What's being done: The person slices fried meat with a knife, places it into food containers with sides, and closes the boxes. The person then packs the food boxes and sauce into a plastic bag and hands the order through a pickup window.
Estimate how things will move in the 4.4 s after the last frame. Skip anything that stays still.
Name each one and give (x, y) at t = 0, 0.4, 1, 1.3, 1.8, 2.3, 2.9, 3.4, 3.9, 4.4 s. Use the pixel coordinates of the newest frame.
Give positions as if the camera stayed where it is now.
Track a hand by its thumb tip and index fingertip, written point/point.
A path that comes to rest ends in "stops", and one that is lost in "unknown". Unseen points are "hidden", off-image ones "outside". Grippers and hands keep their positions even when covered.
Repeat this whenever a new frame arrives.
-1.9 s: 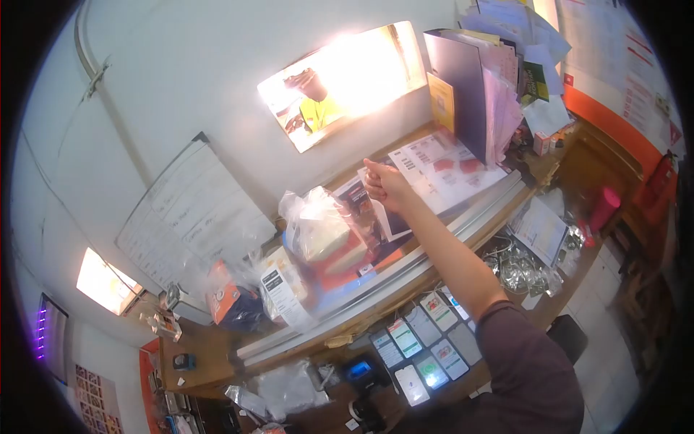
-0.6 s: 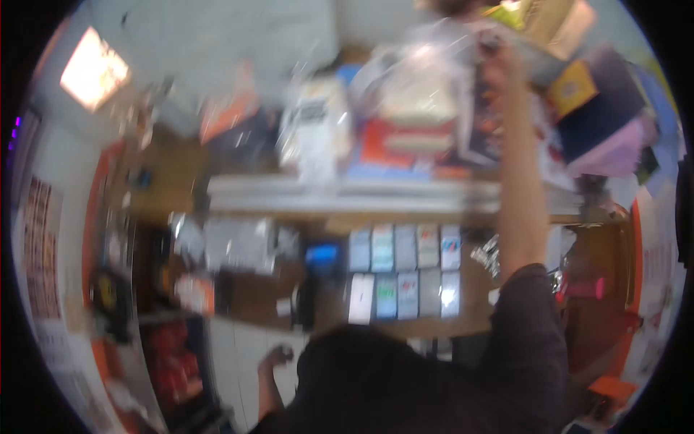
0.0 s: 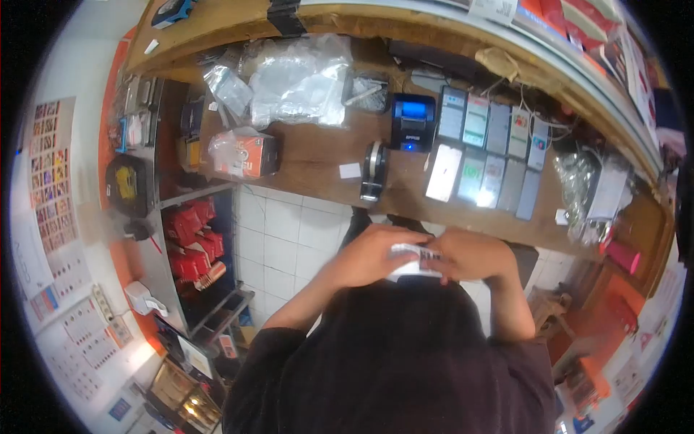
white printed receipt: (415, 260) (357, 227) (362, 228) (355, 222) (303, 208) (236, 177) (203, 178) (504, 22) hidden hidden
plastic bag with orange food box: (243, 154) (243, 154) (243, 154) (243, 154) (243, 154) (232, 152) (202, 145) outside hidden hidden
left hand: (414, 260)/(432, 238) (361, 225)/(363, 220) (372, 219)/(379, 215) (361, 211)/(363, 209) (296, 198)/(303, 194) (221, 167)/(215, 165) (198, 196)/(198, 190) unknown
right hand: (427, 264)/(436, 266) (371, 188)/(373, 190) (366, 241)/(370, 243) (363, 247)/(367, 243) (311, 217)/(310, 225) (242, 171)/(252, 170) (218, 131)/(219, 121) unknown

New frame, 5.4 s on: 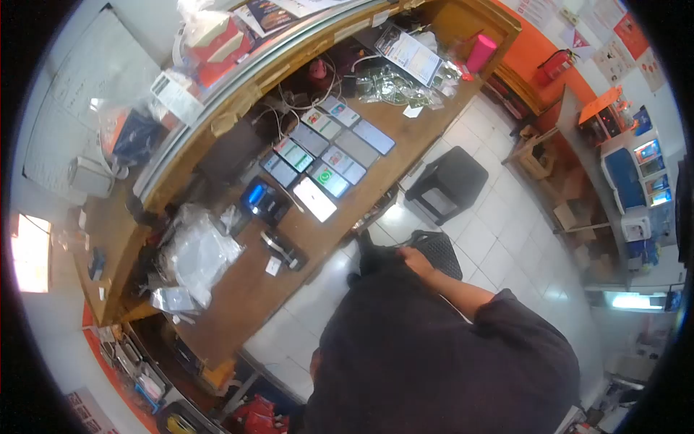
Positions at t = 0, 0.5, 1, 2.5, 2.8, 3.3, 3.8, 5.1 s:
black smartphone: hidden (474, 207) hidden (249, 371) outside outside outside outside
left hand: (322, 351)/(326, 351) outside/(176, 431) unknown
right hand: (402, 262)/(399, 253) (484, 218)/(477, 210) (463, 239)/(459, 174) (277, 385)/(222, 348) outside/(265, 432) outside outside outside

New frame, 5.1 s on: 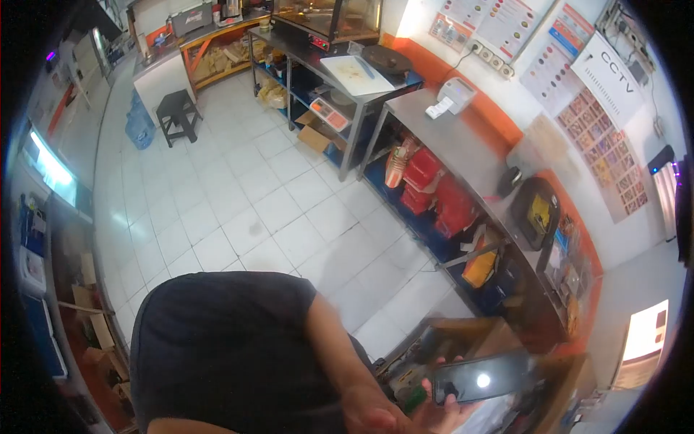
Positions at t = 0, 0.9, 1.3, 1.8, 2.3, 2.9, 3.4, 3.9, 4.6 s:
black smartphone: (480, 379) (479, 392) (472, 388) (470, 382) (467, 385) (466, 383) (465, 376) stops
left hand: outside (491, 367)/(508, 353) (486, 378)/(514, 351) (479, 371)/(513, 344) (473, 376)/(508, 350) (477, 374)/(510, 346) (477, 364)/(509, 334) (475, 354)/(508, 324) (482, 360)/(510, 329)
right hand: (450, 391)/(487, 365) (455, 412)/(491, 391) (446, 407)/(484, 388) (447, 399)/(479, 381) (448, 402)/(479, 386) (438, 400)/(474, 382) (440, 394)/(477, 376) (444, 388)/(480, 366) (450, 390)/(481, 372)

